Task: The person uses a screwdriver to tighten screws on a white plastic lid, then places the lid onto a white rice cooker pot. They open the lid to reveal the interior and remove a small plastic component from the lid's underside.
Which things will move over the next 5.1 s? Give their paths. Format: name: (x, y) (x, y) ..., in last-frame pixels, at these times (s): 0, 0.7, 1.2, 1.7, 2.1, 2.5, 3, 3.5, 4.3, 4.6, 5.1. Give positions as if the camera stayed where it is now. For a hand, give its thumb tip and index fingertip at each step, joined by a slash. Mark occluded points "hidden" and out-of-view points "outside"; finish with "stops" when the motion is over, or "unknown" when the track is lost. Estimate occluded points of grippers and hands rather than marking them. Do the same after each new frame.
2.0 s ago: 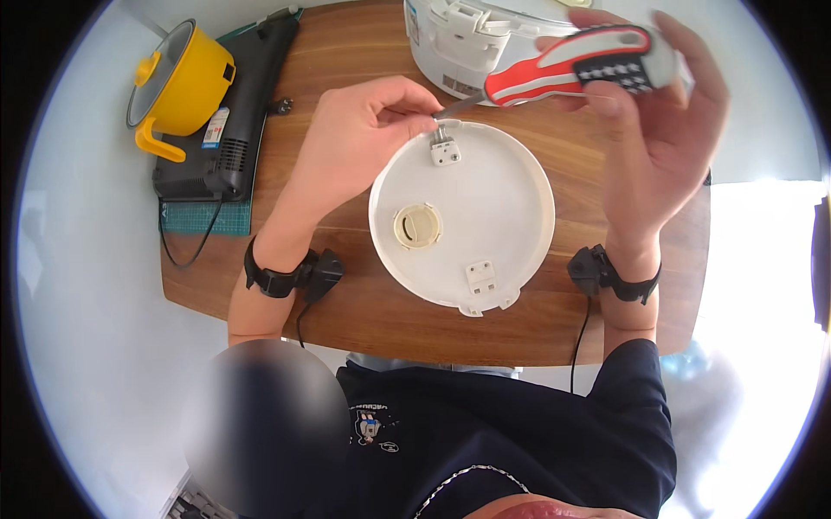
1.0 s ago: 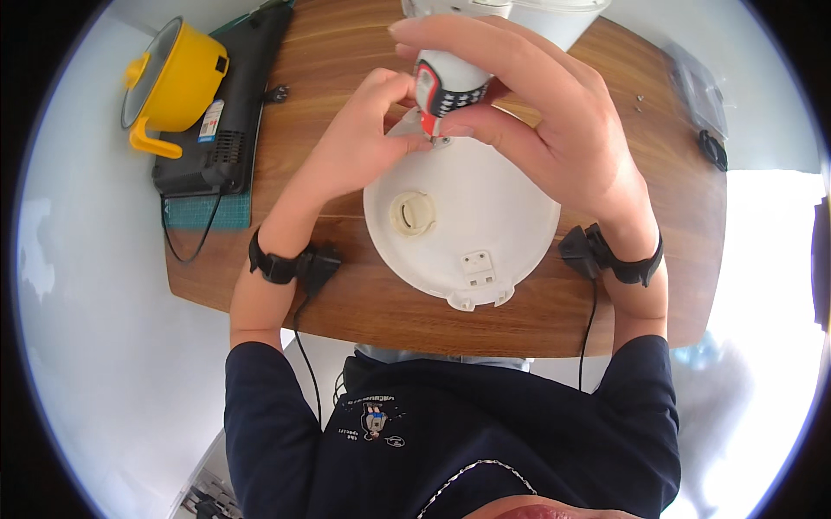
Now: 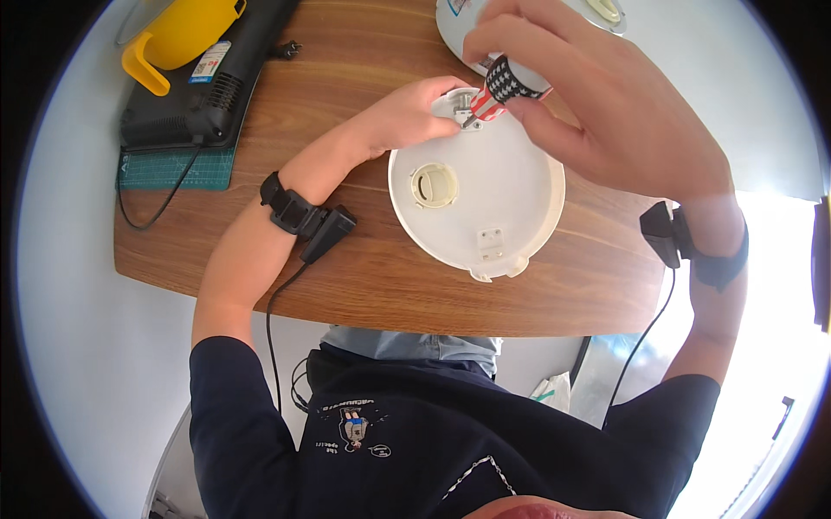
stars-and-stripes screwdriver: (500, 91) (491, 82) (513, 86) (519, 83) (504, 95) (518, 94) (501, 91) (516, 95) (621, 21) (754, 111) (631, 125)
small metal screw: (464, 127) (437, 125) (455, 126) (448, 127) (445, 130) (453, 131) (437, 128) (447, 129) (466, 130) (457, 131) (443, 132)
left hand: (459, 129)/(479, 105) (458, 131)/(482, 105) (457, 125)/(480, 106) (455, 121)/(475, 103) (453, 123)/(474, 105) (453, 122)/(473, 105) (451, 121)/(471, 104) (451, 120)/(471, 103) (457, 122)/(466, 104) (468, 130)/(468, 106) (452, 131)/(455, 105)
right hand: (519, 105)/(513, 64) (508, 77)/(470, 33) (551, 84)/(544, 46) (530, 69)/(541, 41) (530, 93)/(518, 55) (542, 85)/(541, 52) (511, 82)/(493, 27) (541, 96)/(523, 34) (674, 23)/(676, 3) (761, 132)/(735, 95) (615, 127)/(622, 140)

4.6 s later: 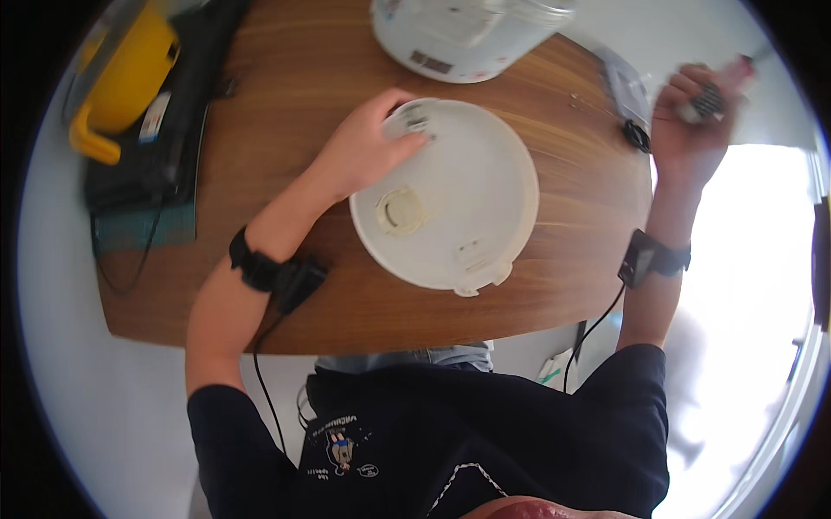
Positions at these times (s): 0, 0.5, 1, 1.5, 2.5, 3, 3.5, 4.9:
stars-and-stripes screwdriver: (730, 80) (596, 101) (580, 101) (590, 140) (541, 173) (530, 175) (546, 181) (596, 177)
round white plastic lid: (444, 195) (422, 201) (428, 202) (435, 193) (448, 192) stops
small metal screw: (414, 139) (394, 144) (397, 147) (408, 139) (428, 136) stops
small metal screw: (573, 106) (573, 106) hidden hidden (430, 88) (422, 100) (431, 124) (433, 152)
left hand: (424, 138)/(421, 112) (408, 142)/(407, 113) (407, 125)/(413, 117) (396, 92)/(404, 88) (435, 102)/(438, 92) (434, 104)/(440, 97) (446, 131)/(452, 125) (463, 171)/(460, 157)
right hand: (738, 102)/(707, 65) (579, 105)/(589, 117) (570, 106)/(578, 112) (556, 152)/(551, 146) (537, 205)/(540, 162) (534, 203)/(532, 162) (551, 200)/(555, 160) (607, 191)/(658, 127)

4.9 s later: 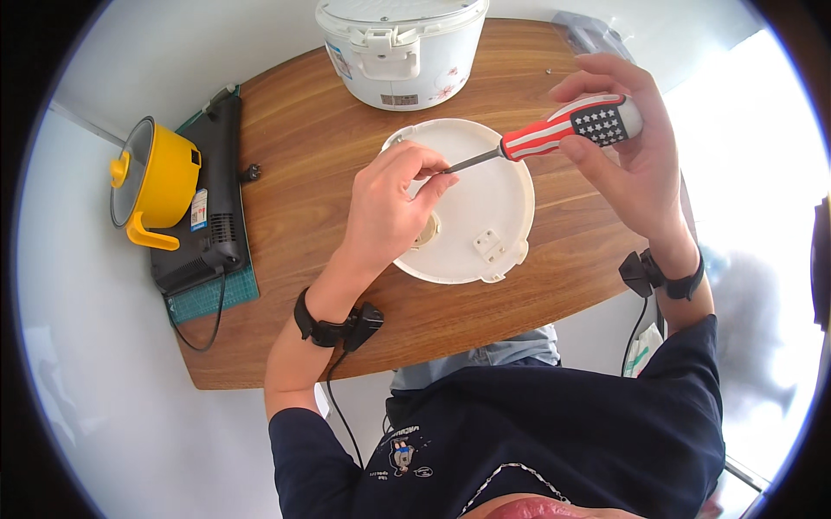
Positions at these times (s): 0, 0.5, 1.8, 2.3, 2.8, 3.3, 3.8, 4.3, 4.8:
stars-and-stripes screwdriver: (545, 135) (558, 132) (532, 200) (531, 218) (535, 224) (534, 225) (536, 219) (531, 235) (510, 240)
round white plastic lid: (456, 201) (456, 201) (456, 201) (456, 201) (450, 198) (461, 193) (460, 180) (454, 174) (429, 158)
small metal screw: (415, 161) (415, 161) (415, 161) (415, 161) (433, 143) (457, 134) (451, 123) hidden hidden
small metal screw: (444, 171) (455, 176) (486, 231) (488, 237) (494, 239) (490, 237) (487, 223) (473, 221) (434, 213)
left hand: (451, 178)/(442, 168) (449, 185)/(463, 169) (485, 233)/(495, 219) (466, 245)/(480, 211) (387, 242)/(374, 222) (434, 236)/(437, 225) (451, 232)/(444, 205) (439, 228)/(432, 199) (407, 221)/(399, 197)
right hand: (565, 142)/(576, 59) (591, 128)/(597, 62) (539, 201)/(517, 155) (542, 225)/(522, 189) (531, 225)/(534, 189) (541, 248)/(535, 199) (543, 239)/(545, 195) (553, 254)/(547, 235) (531, 282)/(533, 249)

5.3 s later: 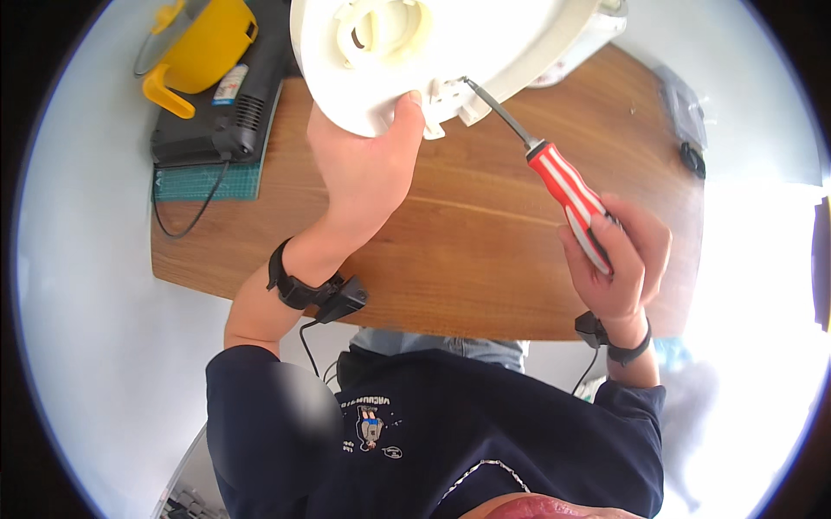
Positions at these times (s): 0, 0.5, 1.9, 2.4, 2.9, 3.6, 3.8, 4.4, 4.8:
stars-and-stripes screwdriver: (556, 175) (572, 53) (545, 45) (533, 58) (539, 72) (536, 75) (538, 84) (551, 92) (553, 104)
round white plastic lid: (435, 26) outside outside outside outside outside outside stops
small metal screw: (464, 79) outside outside outside outside outside outside outside outside
left hand: (413, 97)/(395, 64) outside outside outside (394, 1)/outside (407, 6)/outside (408, 11)/outside (412, 8)/outside (418, 13)/outside
right hand: (566, 224)/(596, 213) (583, 120)/(640, 93) (582, 94)/(607, 71) (529, 103)/(575, 63) (559, 96)/(536, 93) (559, 95)/(544, 82) (552, 108)/(534, 104) (584, 97)/(533, 104) (573, 108)/(522, 112)

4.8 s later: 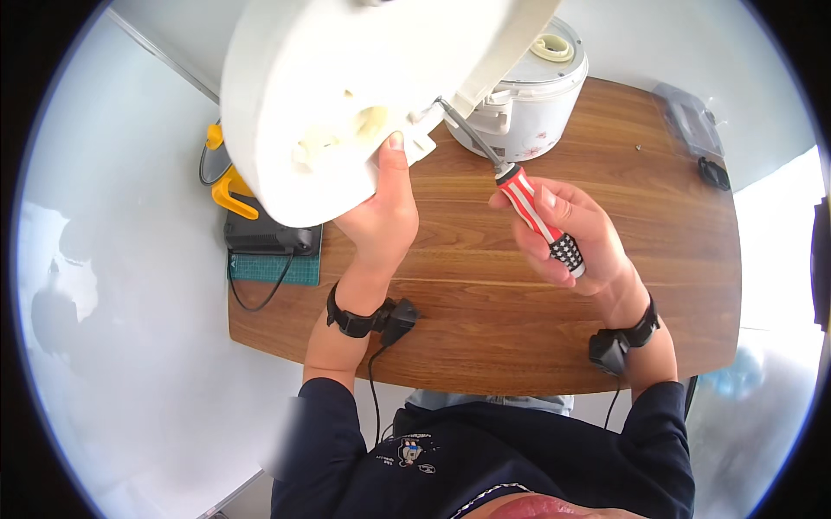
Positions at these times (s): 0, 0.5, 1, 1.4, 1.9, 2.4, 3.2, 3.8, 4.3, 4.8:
stars-and-stripes screwdriver: (517, 189) (528, 198) (523, 235) (681, 157) (690, 126) (640, 132) (711, 116) (616, 131) (572, 161) (572, 168)
round white plastic lid: (379, 78) (403, 80) (392, 65) (479, 69) (476, 83) (481, 92) (570, 237) (560, 234) stops
small metal screw: hidden hidden hidden hidden outside (471, 11) (608, 207) (602, 214) hidden hidden
small metal screw: (439, 99) (452, 104) (434, 102) (501, 149) (457, 161) (458, 167) (537, 271) (523, 253) (523, 244) (523, 244)
small metal screw: (638, 148) (638, 148) (638, 148) (638, 148) (638, 148) hidden hidden (578, 143) (527, 186) (475, 149)
left hand: (396, 141)/(347, 110) (407, 141)/(359, 112) (391, 134)/(346, 108) (451, 162)/(424, 108) (414, 152)/(393, 115) (423, 157)/(404, 121) (527, 234)/(533, 205) (518, 211)/(512, 192) (526, 202)/(528, 174) (482, 161)/(469, 145)
right hand: (530, 190)/(496, 202) (546, 175)/(499, 202) (533, 224)/(502, 243) (633, 146)/(636, 127) (675, 124)/(682, 134) (640, 140)/(643, 145) (683, 106)/(687, 101) (578, 144)/(582, 132) (531, 182)/(534, 171) (583, 168)/(551, 143)

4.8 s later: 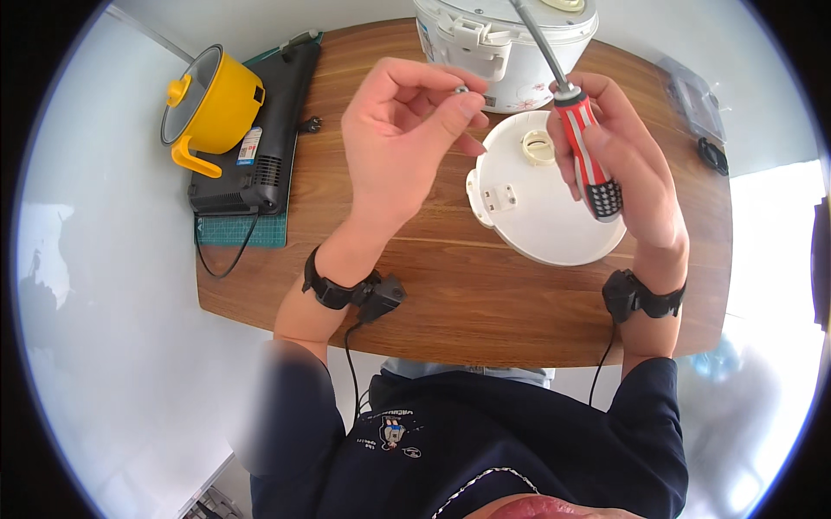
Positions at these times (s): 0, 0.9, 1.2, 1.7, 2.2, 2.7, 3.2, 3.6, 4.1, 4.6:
stars-and-stripes screwdriver: (575, 119) (593, 127) (591, 127) (591, 128) (595, 129) (592, 135) (598, 94) (605, 94) (604, 95) (616, 135)
small metal screw: (461, 90) (456, 90) (454, 92) (451, 90) (455, 93) (460, 102) (462, 94) (463, 106) (476, 116) (518, 173)
left hand: (469, 102)/(454, 83) (459, 102)/(453, 76) (457, 104)/(452, 77) (456, 105)/(451, 76) (460, 106)/(458, 80) (469, 112)/(472, 96) (470, 104)/(466, 94) (482, 115)/(483, 96) (513, 171)/(489, 87) (496, 171)/(493, 162)
right hand: (590, 120)/(551, 91) (602, 162)/(603, 115) (600, 163)/(601, 117) (595, 159)/(596, 111) (603, 165)/(602, 116) (607, 163)/(605, 123) (641, 80)/(665, 46) (676, 68)/(676, 49) (667, 68)/(663, 55) (650, 93)/(662, 65)

